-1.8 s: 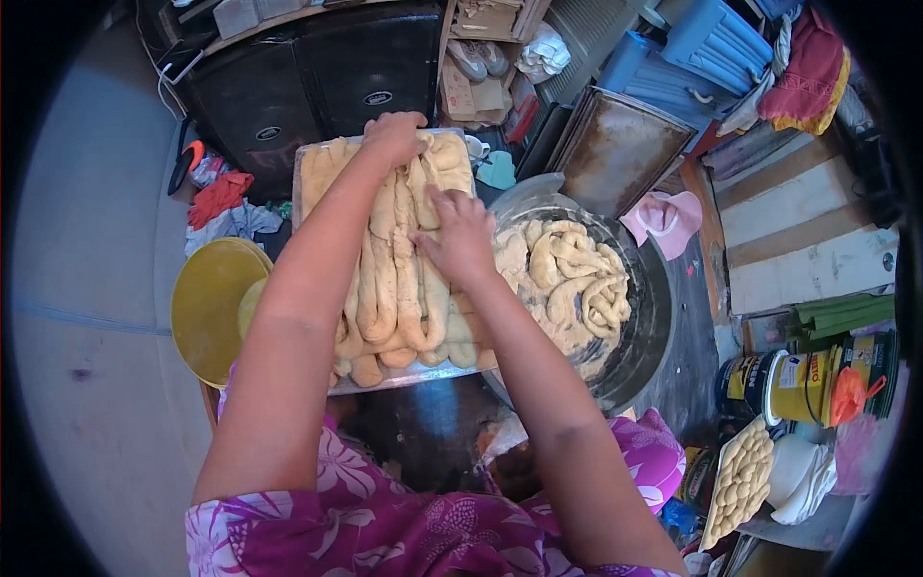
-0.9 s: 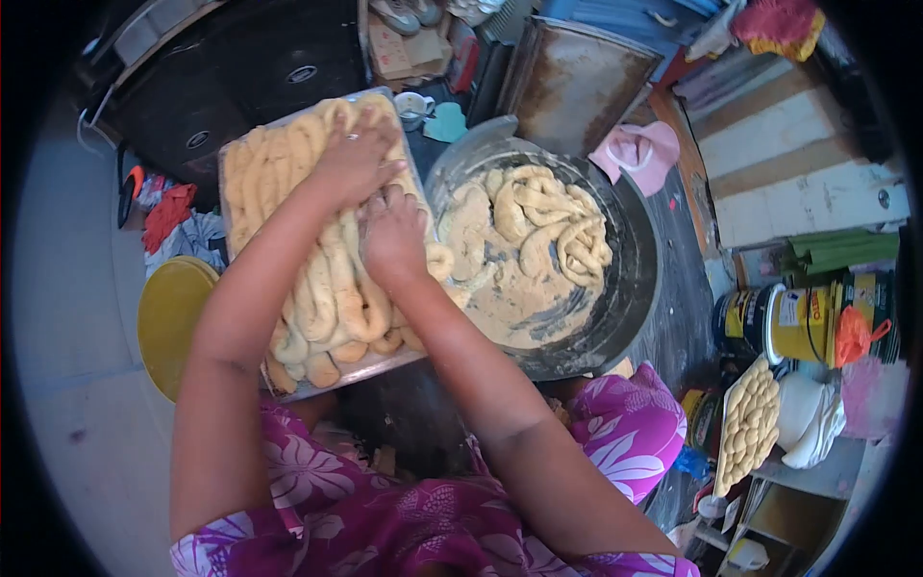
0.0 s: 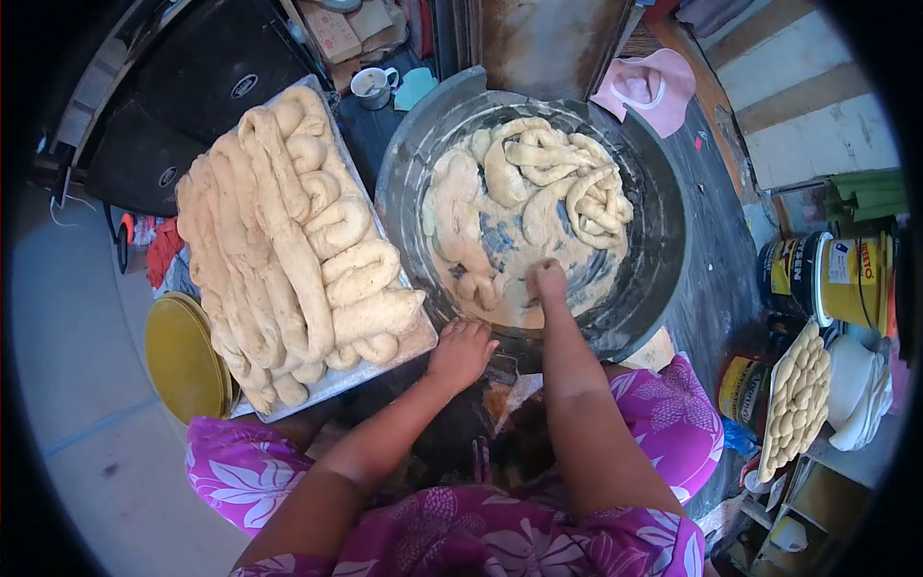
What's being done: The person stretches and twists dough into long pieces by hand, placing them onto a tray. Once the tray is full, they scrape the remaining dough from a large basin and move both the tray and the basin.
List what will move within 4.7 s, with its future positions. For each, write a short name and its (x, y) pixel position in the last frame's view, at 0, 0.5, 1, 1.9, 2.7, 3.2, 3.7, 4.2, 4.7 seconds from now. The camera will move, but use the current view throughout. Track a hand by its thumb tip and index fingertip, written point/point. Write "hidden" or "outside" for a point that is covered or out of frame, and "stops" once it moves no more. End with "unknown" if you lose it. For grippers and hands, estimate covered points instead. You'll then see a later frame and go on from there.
short dough strand: (498, 293) (493, 283) (504, 274) (357, 293) (355, 282) (344, 277) (324, 261) stops
left hand: (495, 346)/(491, 331) (491, 351)/(484, 347) (502, 321)/(494, 318) (320, 222)/(307, 199) (334, 316)/(338, 290) (337, 247)/(333, 217) (489, 337)/(487, 290) (490, 348)/(483, 336) (492, 350)/(485, 342)
right hand: (533, 266)/(538, 266) (499, 262)/(511, 249) (507, 273)/(504, 258) (394, 397)/(405, 310) (360, 274)/(363, 252) (316, 328)/(332, 266) (487, 236)/(498, 217) (463, 209)/(472, 192) (459, 229)/(452, 198)

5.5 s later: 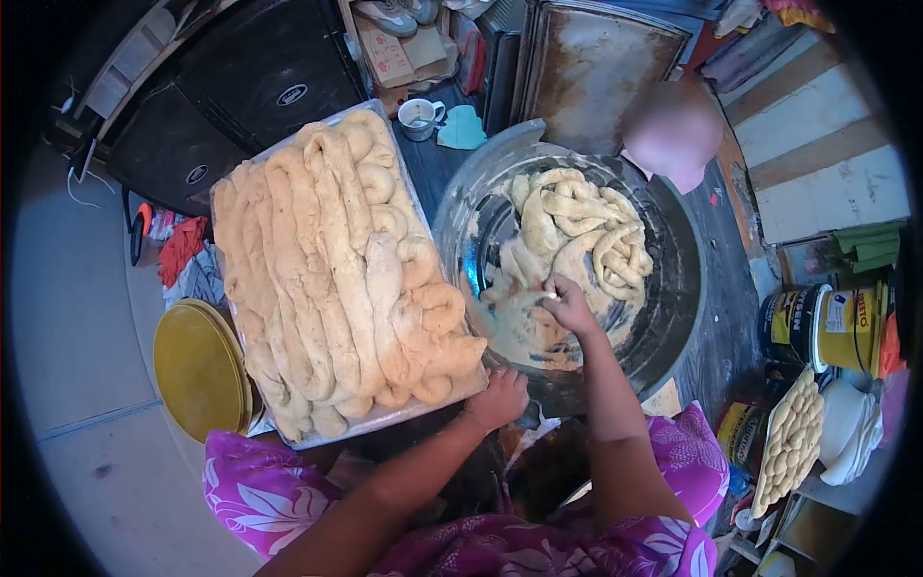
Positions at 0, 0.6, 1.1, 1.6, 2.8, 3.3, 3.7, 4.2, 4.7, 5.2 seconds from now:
thick dough strand: (528, 286) (643, 376) (708, 374) (811, 304) (522, 327) (627, 276) (468, 338) (319, 346) (341, 332) (344, 327)
long dough rope: hidden hidden hidden hidden hidden hidden hidden (475, 494) (475, 494) (520, 281)
left hand: (521, 391)/(515, 387) (610, 382)/(596, 327) (599, 390)/(591, 360) (556, 301)/(538, 287) (523, 393)/(524, 371) (656, 306)/(643, 281) (417, 297)/(376, 249) (255, 359)/(234, 343) (304, 362)/(278, 320) (450, 401)/(449, 347)
right hand: (545, 300)/(553, 295) (687, 356)/(674, 322) (750, 320)/(737, 291) (821, 287)/(810, 269) (547, 365)/(535, 355) (608, 325)/(594, 277) (542, 370)/(540, 332) (390, 339)/(385, 298) (359, 350)/(363, 295) (520, 282)/(527, 260)

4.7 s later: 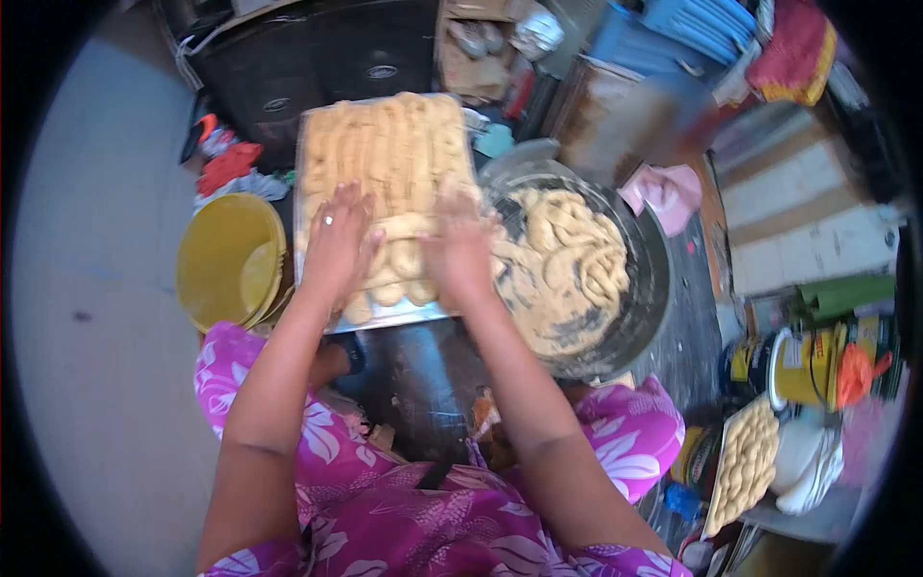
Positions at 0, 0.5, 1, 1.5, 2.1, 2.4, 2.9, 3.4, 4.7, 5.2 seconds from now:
long dough rope: (516, 255) (529, 242) (520, 273) (502, 252) (500, 247) (513, 274) (659, 250) (644, 303) (666, 309) (476, 135)
left hand: (376, 232)/(365, 198) (476, 290)/(488, 245) (493, 296)/(501, 260) (504, 296)/(507, 272) (502, 288)/(509, 271) (505, 291)/(516, 278) (632, 291)/(621, 238) (620, 323)/(621, 278) (699, 243)/(674, 280) unknown
right hand: (420, 235)/(439, 196) (524, 257)/(531, 244) (539, 313)/(541, 311) (470, 273)/(477, 274) (494, 265)/(501, 251) (518, 282)/(504, 285) (679, 225)/(664, 218) (644, 318)/(649, 269) (688, 258)/(663, 244) (542, 273)/(547, 264)

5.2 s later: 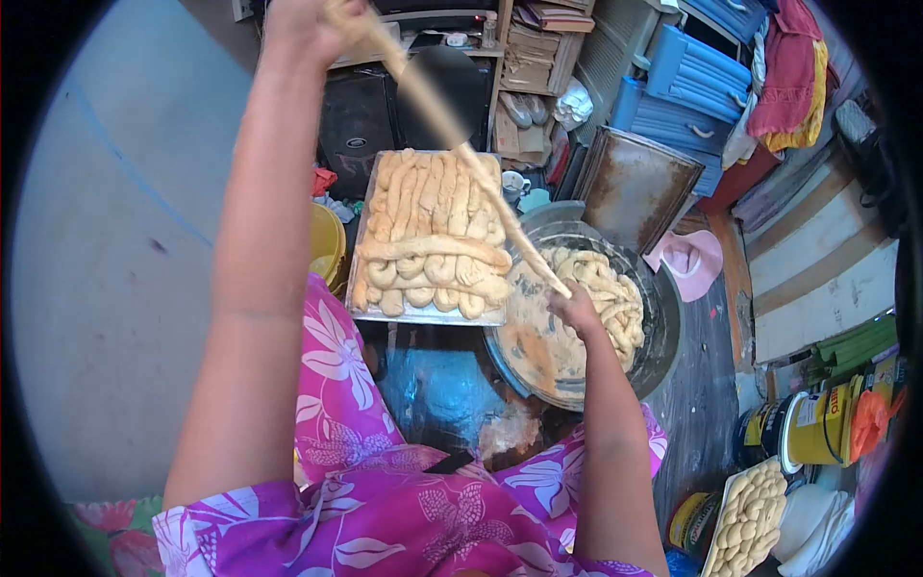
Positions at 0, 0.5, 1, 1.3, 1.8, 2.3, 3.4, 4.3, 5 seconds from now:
long dough rope: (464, 156) (354, 217) (407, 185) (432, 192) (435, 218) (424, 222) (437, 223) stops
long dough rope: hidden hidden hidden hidden hidden (531, 248) (567, 279) (663, 258) (593, 338)
left hand: outside (287, 91)/(288, 91) (386, 130)/(397, 133) (369, 143)/(377, 147) (389, 191)/(380, 190) (378, 197)/(372, 193) (486, 292)/(496, 264) (651, 274)/(650, 241) (604, 355)/(620, 303)
right hand: (545, 297)/(551, 292) (472, 229)/(487, 219) (426, 216)/(436, 179) (486, 172)/(497, 157) (496, 207)/(507, 195) (469, 204)/(473, 191) (555, 301)/(568, 288) (680, 232)/(671, 233) (611, 338)/(609, 301)

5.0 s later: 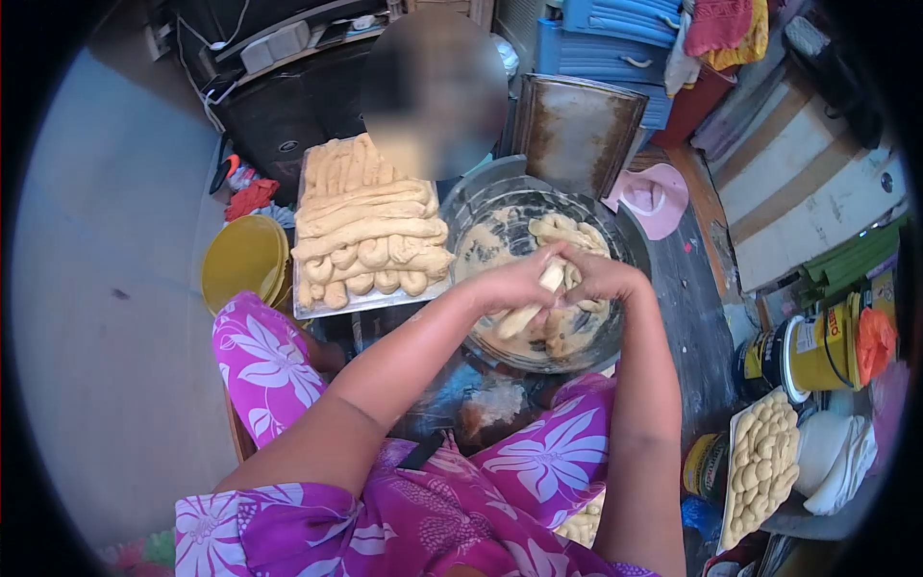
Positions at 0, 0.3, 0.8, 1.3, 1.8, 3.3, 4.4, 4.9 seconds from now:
long dough rope: (541, 293) (547, 256) (562, 185) (546, 271) (465, 125) (344, 158) (358, 177) (376, 173)
extra-long dough rope: (565, 234) (565, 234) (565, 234) (565, 234) (565, 234) (565, 234) (565, 234) (560, 261)
left hand: (552, 309)/(564, 250) (531, 245)/(532, 209) (585, 19)/(596, 41) (527, 264)/(514, 269) outside (323, 137)/(325, 129) (336, 165)/(333, 152) (508, 322)/(513, 297)
right hand: (564, 289)/(555, 249) (555, 261)/(545, 244) (510, 265)/(517, 261) (543, 225)/(531, 230) (488, 266)/(502, 249) (377, 150)/(379, 135) (380, 165)/(391, 145) (547, 265)/(556, 262)

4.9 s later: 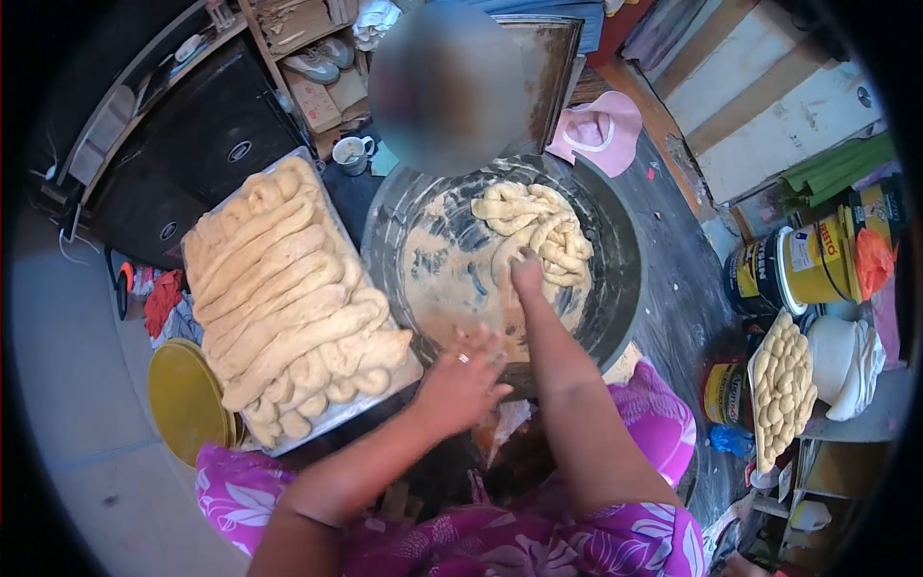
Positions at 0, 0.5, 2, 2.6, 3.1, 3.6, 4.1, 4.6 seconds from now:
extra-long dough rope: (522, 242) (521, 244) (552, 284) (389, 288) (699, 218) (592, 316) (138, 345) (129, 334)
left hand: (506, 393)/(500, 355) (506, 388)/(491, 370) (522, 382)/(526, 327) unknown
right hand: (511, 258)/(520, 248) (522, 256)/(527, 250) (532, 282)/(531, 267) (519, 265)/(522, 260) (744, 176)/(773, 145) (580, 285)/(640, 209) (445, 261)/(448, 232) (268, 206)/(267, 187)

